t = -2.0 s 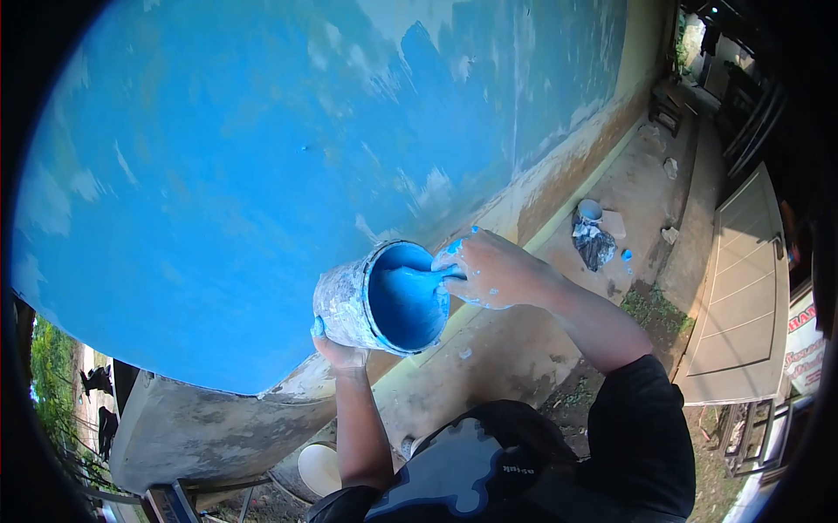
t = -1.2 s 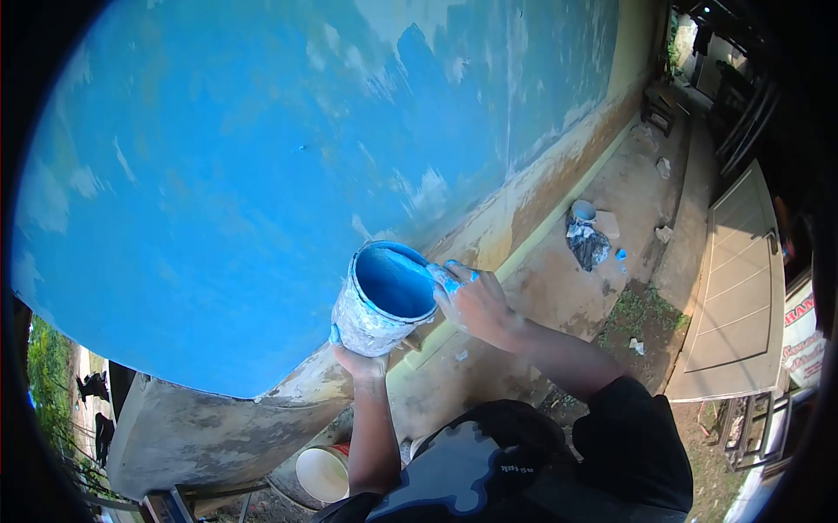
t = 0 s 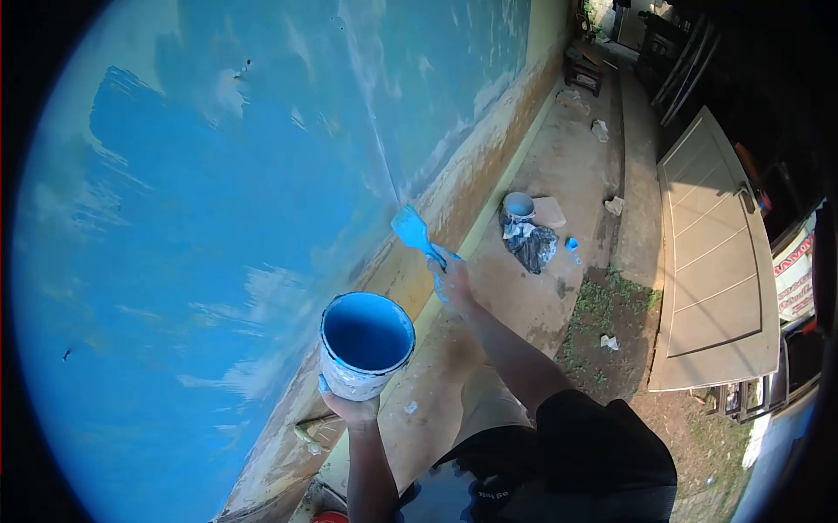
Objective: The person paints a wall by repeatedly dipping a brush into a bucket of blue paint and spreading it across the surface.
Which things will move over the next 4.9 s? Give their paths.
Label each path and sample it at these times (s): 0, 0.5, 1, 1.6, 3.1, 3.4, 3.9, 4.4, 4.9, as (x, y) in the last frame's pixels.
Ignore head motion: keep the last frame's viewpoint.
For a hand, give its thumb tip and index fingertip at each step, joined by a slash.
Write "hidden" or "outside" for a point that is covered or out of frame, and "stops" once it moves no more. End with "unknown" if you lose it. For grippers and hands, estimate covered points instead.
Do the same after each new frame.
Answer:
small white bucket of blue paint: (365, 344) (351, 357) (356, 356) (335, 389) (320, 418) (333, 411) (358, 405) (350, 419) (342, 417)
paint-covered blue paintbrush: (418, 237) (418, 235) (422, 231) (381, 274) (335, 451) (357, 423) (387, 330) (341, 332) (354, 315)
left hand: (320, 374)/(332, 347) (313, 386)/(326, 358) (316, 386)/(330, 359) (300, 424)/(309, 392) (257, 455)/(261, 418) (279, 452)/(287, 418) (319, 444)/(327, 411) (316, 463)/(318, 428) (309, 460)/(315, 426)
right hand: (427, 258)/(427, 251) (422, 257)/(423, 246) (429, 250)/(429, 245) (387, 290)/(387, 279) (399, 465)/(383, 432) (410, 437)/(405, 408) (421, 341)/(411, 344) (359, 345)/(356, 340) (367, 330)/(364, 320)

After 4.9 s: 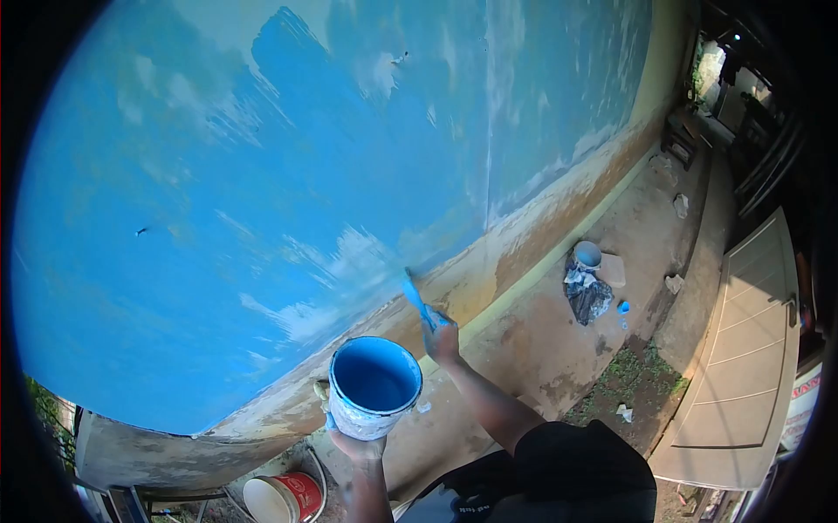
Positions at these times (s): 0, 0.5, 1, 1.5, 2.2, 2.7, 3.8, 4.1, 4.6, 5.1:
small white bucket of blue paint: (373, 384) (361, 396) (314, 415) (289, 424) (270, 443) (268, 435) (275, 395) (280, 395) (299, 404) (285, 416)
paint-covered blue paintbrush: (418, 301) (487, 255) (391, 314) (339, 355) (328, 365) (418, 301) (243, 423) (233, 416) (241, 416) (240, 436)
left hand: (326, 412)/(344, 384) (320, 423)/(334, 396) (274, 442)/(291, 416) (261, 445)/(274, 421) (248, 465)/(259, 444) (250, 460)/(264, 437) (222, 405)/(236, 372) (263, 415)/(277, 390) (249, 424)/(264, 395) (247, 434)/(253, 409)
right hand: (424, 318)/(425, 308) (486, 271)/(487, 269) (403, 329)/(404, 321) (357, 369)/(359, 358) (336, 383)/(337, 375) (415, 321)/(418, 318) (266, 432)/(269, 406) (263, 425)/(271, 408) (267, 424)/(274, 425) (267, 457)/(270, 456)

